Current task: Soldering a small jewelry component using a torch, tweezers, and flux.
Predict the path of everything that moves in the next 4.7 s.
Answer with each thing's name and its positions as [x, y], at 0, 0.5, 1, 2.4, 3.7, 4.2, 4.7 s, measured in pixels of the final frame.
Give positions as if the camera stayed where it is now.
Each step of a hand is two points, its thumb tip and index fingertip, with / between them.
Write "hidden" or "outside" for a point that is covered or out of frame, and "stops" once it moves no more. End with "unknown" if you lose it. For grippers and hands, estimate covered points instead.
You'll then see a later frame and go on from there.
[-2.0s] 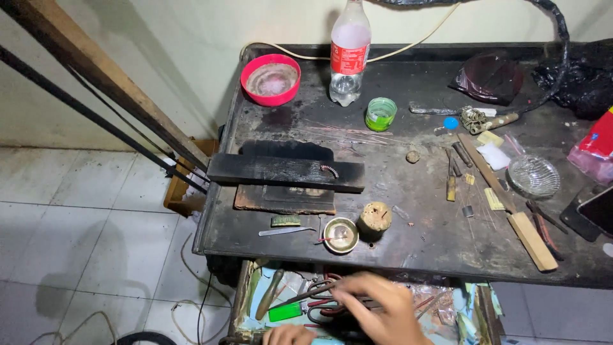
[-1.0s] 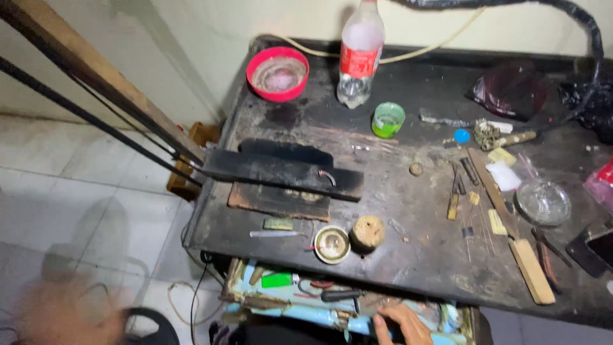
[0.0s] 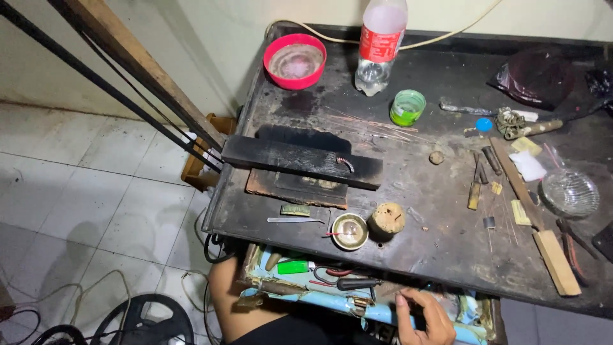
green lighter: [294, 266] [294, 266] [294, 266] [299, 261] [356, 218] [304, 268] [325, 263]
metal soldering torch with bent neck: hidden hidden hidden [366, 256] [365, 258] [345, 252] [317, 233]
left hand: [86, 315]/[83, 302] [215, 168]/[219, 163] [199, 168]/[204, 164] [304, 270]/[299, 263] [351, 198]/[364, 221] [316, 272]/[297, 260] [312, 272]/[313, 262]
right hand: [401, 292]/[402, 292] [405, 299]/[408, 295] [405, 301]/[408, 293] [366, 320]/[356, 297] [345, 328]/[370, 279] [329, 312]/[352, 262] [307, 336]/[315, 303]

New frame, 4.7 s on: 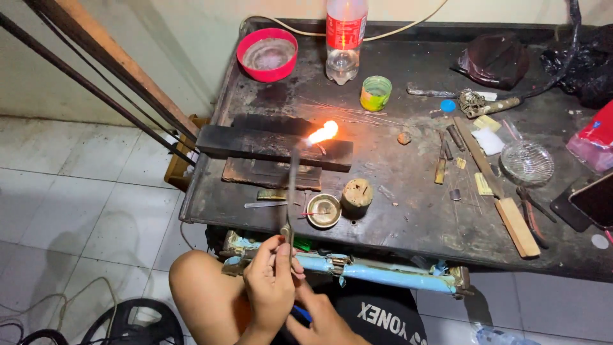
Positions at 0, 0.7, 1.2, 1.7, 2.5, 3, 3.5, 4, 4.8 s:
metal soldering torch with bent neck: [290, 211] [297, 222] [293, 223] [285, 220] [290, 226] [293, 224] [285, 221] [283, 220] [293, 223]
left hand: [286, 248]/[288, 239] [297, 263]/[289, 244] [294, 266]/[286, 247] [288, 262]/[279, 246] [291, 268]/[279, 253] [292, 264]/[283, 248] [288, 261]/[278, 244] [286, 262]/[277, 244] [293, 263]/[285, 244]
right hand: [284, 312]/[291, 279] [296, 324]/[288, 314] [291, 322]/[289, 321] [287, 319]/[285, 317] [366, 272]/[355, 260] [367, 249]/[362, 248] [375, 238]/[368, 237] [371, 205]/[377, 189] [370, 204]/[374, 190]

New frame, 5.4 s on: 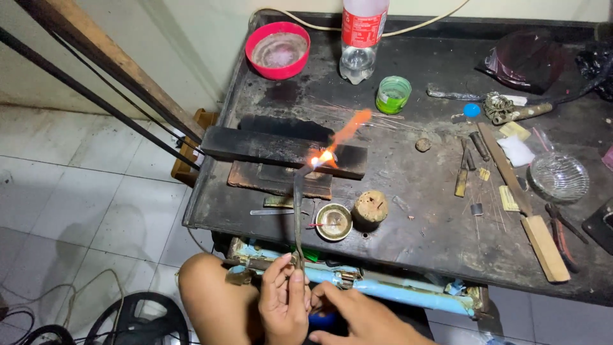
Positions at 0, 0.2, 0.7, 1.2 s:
right hand: [312, 326]/[315, 305] [297, 340]/[306, 309] outside/[297, 319] [324, 342]/[303, 317]

